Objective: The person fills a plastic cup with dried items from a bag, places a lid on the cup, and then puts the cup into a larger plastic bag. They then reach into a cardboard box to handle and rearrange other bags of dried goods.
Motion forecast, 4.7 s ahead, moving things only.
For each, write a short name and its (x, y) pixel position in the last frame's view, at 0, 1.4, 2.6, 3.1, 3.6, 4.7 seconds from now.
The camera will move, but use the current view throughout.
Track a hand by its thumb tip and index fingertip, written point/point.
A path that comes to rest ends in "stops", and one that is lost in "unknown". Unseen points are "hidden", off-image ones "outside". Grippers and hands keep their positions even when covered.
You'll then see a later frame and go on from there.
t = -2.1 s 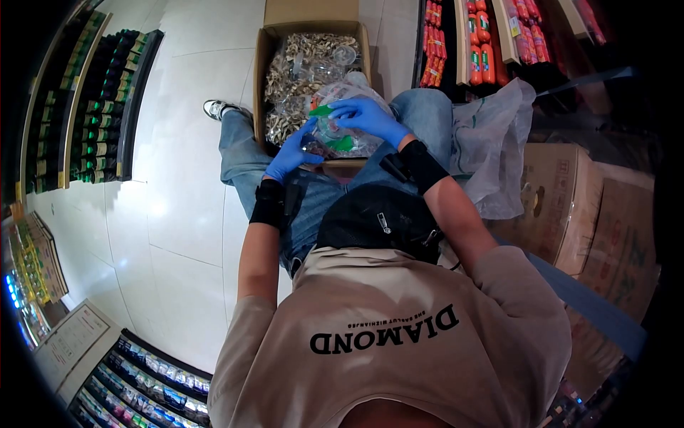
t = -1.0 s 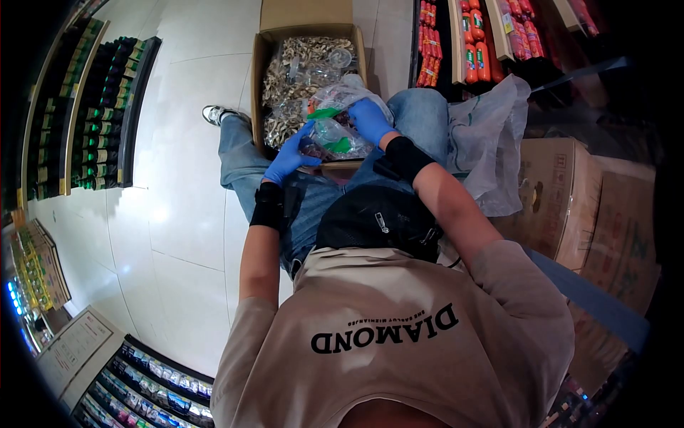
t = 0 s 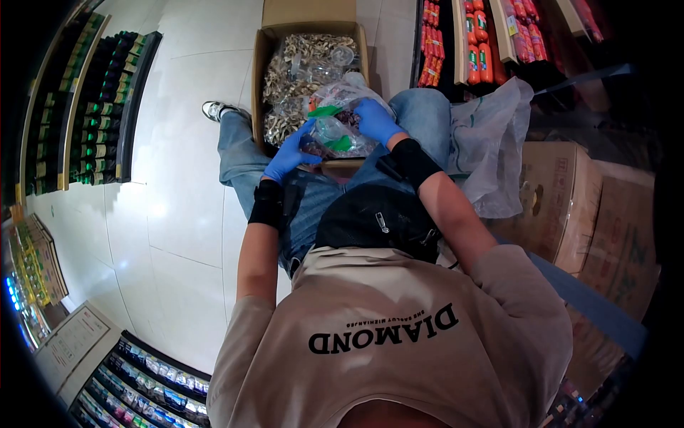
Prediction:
clear plastic cup: (318, 139) (334, 111) (310, 132) (276, 105) (276, 104) (320, 144)
translucent bag of dark red dried items with green print: (345, 114) (355, 119) (345, 121) (333, 115) (328, 110) (331, 109)
left hand: (318, 158)/(314, 118) (333, 136)/(329, 96) (313, 139)/(310, 108) (284, 124)/(274, 89) (289, 124)/(278, 88) (315, 168)/(321, 130)
right hand: (354, 119)/(353, 111) (342, 129)/(342, 87) (368, 150)/(366, 135) (340, 97)/(348, 92) (344, 92)/(353, 89) (339, 109)/(336, 102)

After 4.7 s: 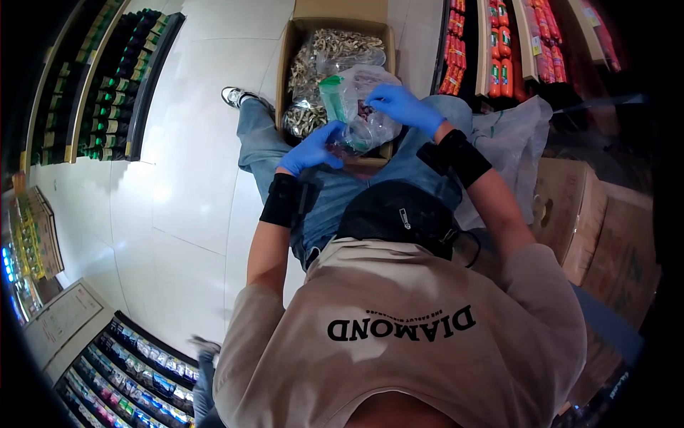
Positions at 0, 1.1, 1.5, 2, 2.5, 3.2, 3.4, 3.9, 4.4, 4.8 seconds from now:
clear plastic cup: (347, 139) (347, 127) (345, 127) (346, 127) (348, 124) (346, 128) (344, 127) (355, 119) (356, 124) (351, 128)
left hand: (340, 161)/(349, 126) (348, 144)/(343, 111) (349, 145)/(342, 113) (350, 147)/(340, 108) (350, 148)/(340, 113) (347, 146)/(337, 108) (347, 146)/(334, 102) (355, 142)/(343, 103) (361, 142)/(356, 109) (352, 146)/(352, 114)
right hand: (369, 107)/(366, 99) (374, 103)/(372, 94) (359, 112)/(359, 104) (368, 110)/(362, 100) (366, 105)/(363, 97) (381, 99)/(376, 95) (382, 104)/(378, 102) (381, 114)/(377, 100) (377, 122)/(372, 80) (387, 111)/(384, 106)

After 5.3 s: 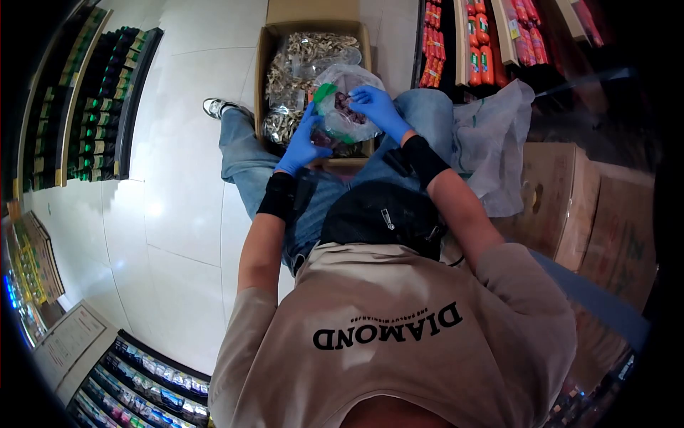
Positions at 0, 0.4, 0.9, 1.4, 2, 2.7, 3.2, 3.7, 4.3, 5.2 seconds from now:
clear plastic cup: (326, 131) (326, 130) (326, 131) (325, 131) (325, 131) (325, 130) (324, 131) (324, 129) (316, 126) (274, 113)
right hand: (350, 103)/(350, 95) (353, 99)/(350, 92) (360, 106)/(353, 90) (362, 103)/(355, 92) (361, 100)/(355, 92) (357, 100)/(351, 91) (345, 114)/(336, 102) (344, 117)/(331, 96) (358, 108)/(348, 97) (348, 114)/(345, 101)

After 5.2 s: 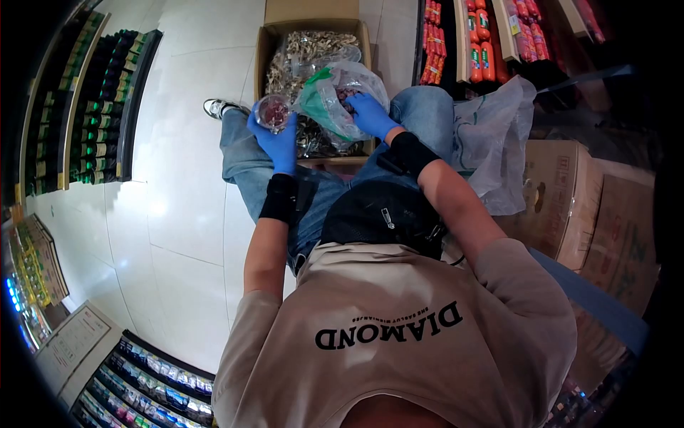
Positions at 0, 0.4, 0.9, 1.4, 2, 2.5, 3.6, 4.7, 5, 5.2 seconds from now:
clear plastic cup: (274, 113) (281, 114) (274, 114) (289, 110) (323, 124) stops
left hand: (295, 111)/(258, 102) (304, 113)/(270, 101) (298, 115)/(261, 107) (311, 119)/(280, 100) (330, 141)/(317, 107) (328, 144)/(318, 110) stops
right hand: (348, 113)/(345, 99) (352, 111)/(348, 99) (352, 112)/(347, 102) (352, 112)/(346, 103) (350, 116)/(343, 103) (355, 110)/(349, 102) (331, 119)/(319, 110) (351, 108)/(346, 97) (352, 103)/(346, 89) (350, 101)/(344, 88)

